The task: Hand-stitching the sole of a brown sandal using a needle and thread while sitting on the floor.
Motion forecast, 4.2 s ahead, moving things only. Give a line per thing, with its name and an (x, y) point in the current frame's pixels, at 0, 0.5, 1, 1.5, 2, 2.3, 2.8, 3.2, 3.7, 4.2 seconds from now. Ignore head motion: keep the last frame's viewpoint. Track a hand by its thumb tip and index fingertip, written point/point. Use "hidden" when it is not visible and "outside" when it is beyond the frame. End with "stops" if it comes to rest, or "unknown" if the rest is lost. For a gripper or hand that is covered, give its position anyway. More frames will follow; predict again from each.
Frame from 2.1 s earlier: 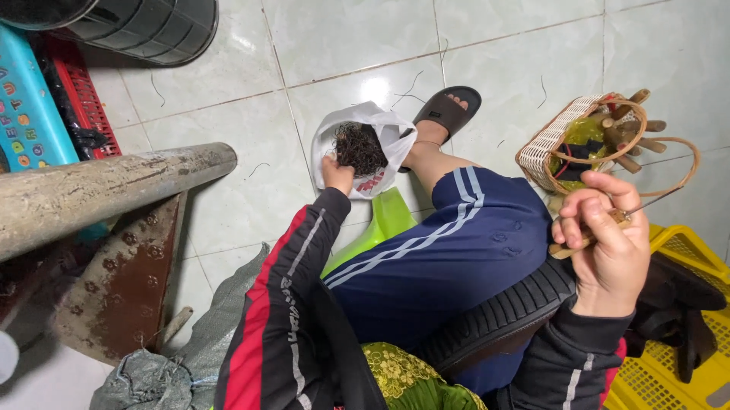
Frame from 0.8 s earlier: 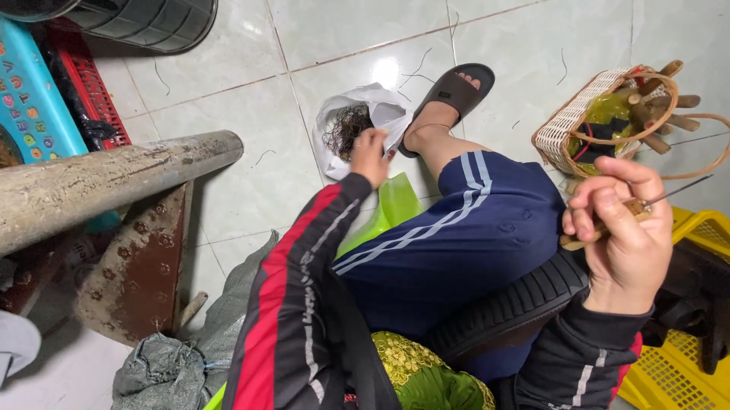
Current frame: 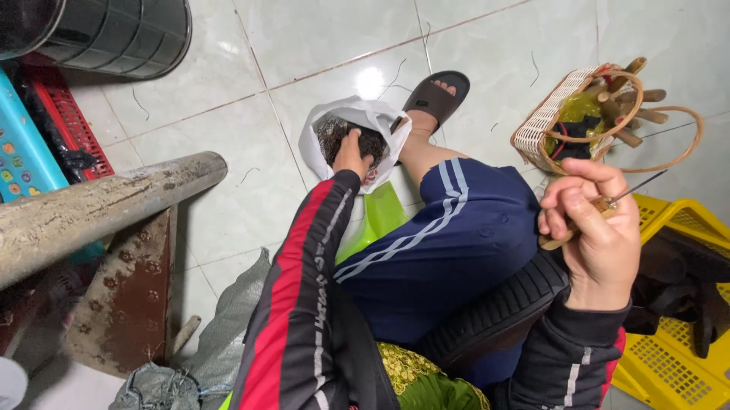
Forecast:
wooden-handled stitching awl: (603, 206) (604, 205) (603, 203) (606, 202) (602, 198) (599, 194) (586, 189) (587, 191) (584, 191) (594, 216)
white plastic bag: (355, 141) (357, 144) (346, 133) (346, 133) (344, 132) (339, 131) (334, 129) (336, 134) (343, 140) (343, 140)
bundle of dark threads: (346, 139) (350, 150) (347, 156) (340, 140) (344, 147) (347, 139) (327, 128) (332, 130) (330, 123) (340, 151)
left hand: (366, 160)/(356, 133) (348, 157)/(351, 154) (331, 176)/(346, 143) (324, 156)/(326, 128) (317, 152)/(315, 141) (332, 157)/(319, 126) (358, 178)/(369, 164) (330, 141)/(317, 140) (334, 131)/(328, 131) (311, 166)/(305, 161)
right hand: (571, 193)/(573, 165) (573, 190)/(574, 162) (570, 191)/(573, 161) (574, 189)/(577, 161) (571, 184)/(574, 157) (567, 180)/(570, 153) (557, 175)/(560, 149) (560, 176)/(562, 152) (556, 178)/(559, 152) (563, 194)/(564, 169)

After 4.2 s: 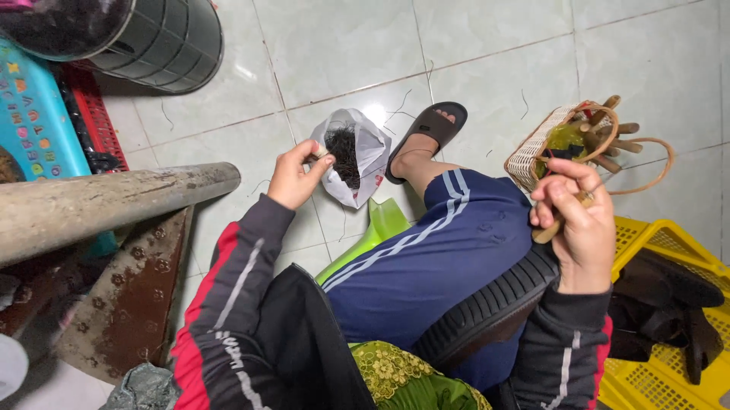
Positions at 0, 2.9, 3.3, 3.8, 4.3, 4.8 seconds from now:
wooden-handled stitching awl: (582, 203) outside outside outside outside outside
single strand of thread: hidden hidden (510, 338) (396, 282) (465, 398) (416, 296)
left hand: (328, 163)/(323, 158) outside/(681, 377) (447, 331)/(472, 323) (245, 101)/(238, 102) (439, 380)/(442, 372) (295, 150)/(310, 137)
right hand: (554, 185)/(554, 163) outside unknown

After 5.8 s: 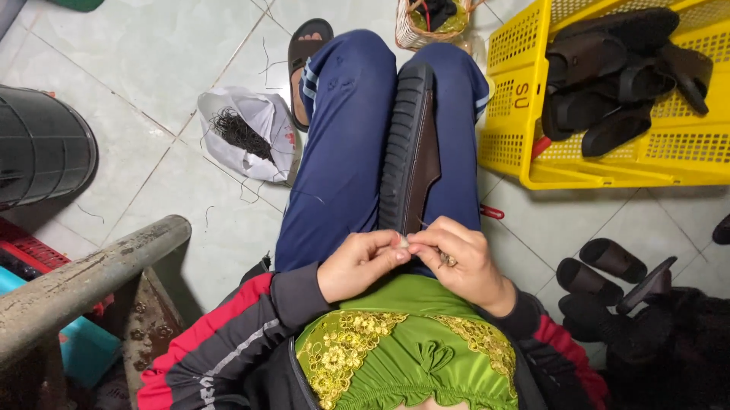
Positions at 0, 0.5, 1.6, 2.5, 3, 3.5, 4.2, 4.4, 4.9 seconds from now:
wooden-handled stitching awl: (446, 257) (457, 244) (445, 244) (452, 253) (419, 248) (450, 261) (425, 254) (419, 252) (404, 248)
single strand of thread: (406, 246) hidden hidden hidden hidden hidden hidden hidden (388, 245)
left hand: (404, 252)/(407, 251) (287, 165)/(303, 169) (408, 274)/(394, 202) (406, 268)/(391, 205) (400, 269)/(388, 218) (396, 291)/(375, 293) (402, 289)/(387, 283) (394, 280)/(397, 281) (387, 260)/(380, 231)
right hand: (413, 243)/(409, 242) (434, 239)/(434, 210) (420, 252)/(422, 210) (454, 255)/(417, 239) (424, 258)/(415, 244) (393, 291)/(382, 262) (419, 264)/(411, 258) (411, 261)/(402, 255) (419, 260)/(413, 239)

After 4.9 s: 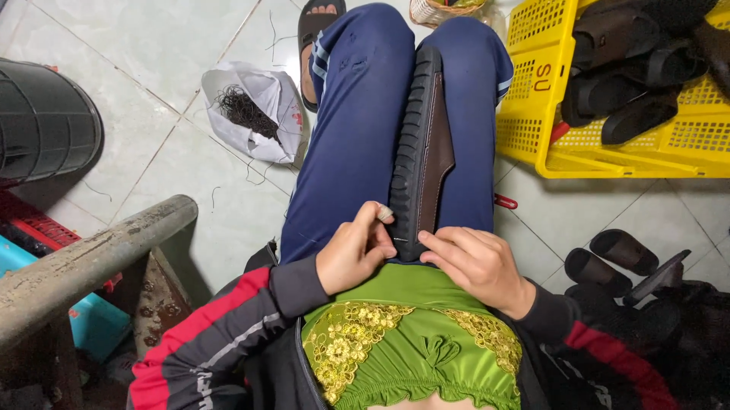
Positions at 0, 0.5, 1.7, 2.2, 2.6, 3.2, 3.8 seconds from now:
wooden-handled stitching awl: (411, 240) hidden (466, 247) (444, 245) (436, 239) (452, 255) (470, 272)
brown sandal with black sole: (422, 151) (428, 156) (422, 150) (424, 150) (418, 150) (420, 153) (401, 151)
single strand of thread: (395, 238) (469, 221) hidden hidden hidden (402, 243) (422, 247)
left hand: (394, 252)/(387, 224) (395, 249)/(396, 230) (418, 261)/(406, 192) (419, 264)/(409, 190) (406, 261)/(382, 253) (392, 256)/(396, 220) (403, 267)/(409, 260)
right hand: (426, 253)/(420, 231) (643, 181)/(646, 165) (451, 255)/(426, 235) (442, 250)/(420, 231) (433, 250)/(437, 236) (443, 252)/(430, 232) (447, 281)/(437, 244)

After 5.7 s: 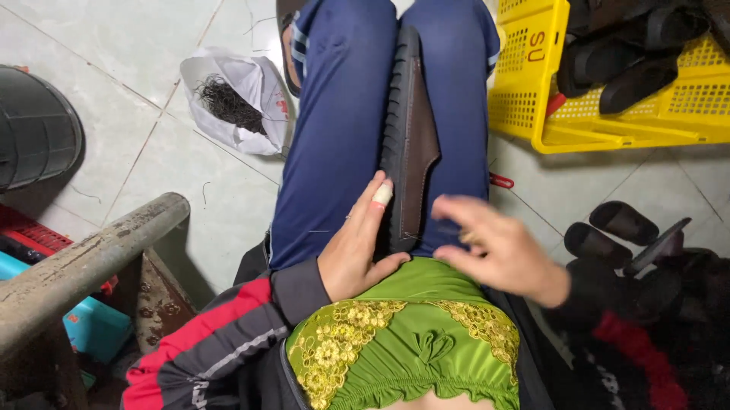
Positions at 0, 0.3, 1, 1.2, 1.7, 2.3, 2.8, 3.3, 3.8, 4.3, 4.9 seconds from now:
wooden-handled stitching awl: (470, 239) (465, 269) (463, 257) (462, 250) (459, 233) hidden hidden hidden hidden hidden hidden
single strand of thread: hidden (413, 252) hidden hidden hidden hidden hidden hidden (385, 231) (421, 226) (471, 219)
left hand: (407, 254)/(389, 190) (395, 254)/(371, 267) (331, 110)/(355, 148) (290, 141)/(285, 129) (411, 252)/(395, 174) (403, 264)/(394, 179) (407, 261)/(392, 191) (405, 264)/(391, 193) (389, 244)/(385, 228) (409, 250)/(421, 211) (407, 267)/(386, 263)
right hand: (448, 254)/(448, 198) (444, 272)/(428, 250) (439, 261)/(427, 248) (456, 244)/(436, 214) (446, 245)/(420, 221) (427, 250)/(408, 227) (434, 248)/(412, 224) (426, 247)/(414, 225) (417, 243)/(412, 222) (494, 245)/(453, 219) (608, 183)/(605, 182)

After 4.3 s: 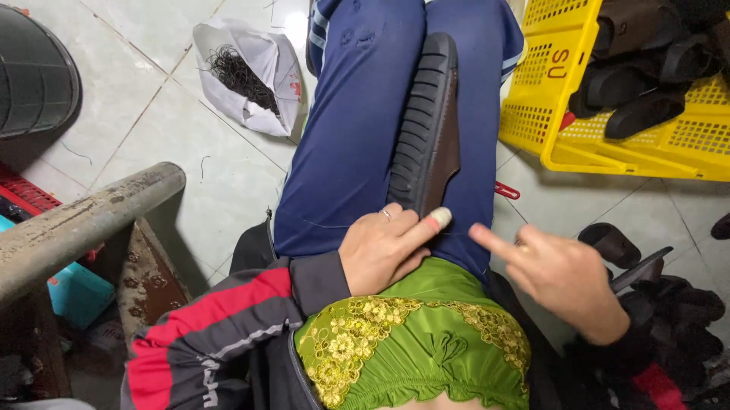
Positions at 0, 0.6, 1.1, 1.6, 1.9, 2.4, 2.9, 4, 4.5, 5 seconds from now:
wooden-handled stitching awl: hidden hidden (478, 281) (481, 246) (473, 245) (457, 246) (443, 247) hidden (488, 282) hidden
brown sandal with black sole: (427, 134) (429, 141) (442, 149) (442, 149) (440, 149) (435, 148) (441, 151) (449, 141) (464, 149) (464, 149)
single strand of thread: (438, 229) (492, 228) (436, 259) (410, 202) hidden hidden hidden (343, 213) (445, 257) hidden
left hand: (423, 253)/(441, 214) (422, 270)/(400, 263) (419, 235)/(429, 255) (365, 143)/(357, 162) (423, 251)/(429, 173) (416, 264)/(421, 175) (408, 257)/(413, 256) (416, 261)/(422, 254) (421, 236)/(427, 254) (375, 138)/(372, 159)
right hand: (511, 256)/(472, 226) (640, 206)/(638, 205) (456, 278)/(442, 271) (461, 257)/(443, 230) (460, 255)/(436, 229) (439, 254)/(424, 227) (436, 258)/(437, 229) (594, 248)/(597, 245) (470, 282)/(457, 271) (460, 258)/(444, 227)

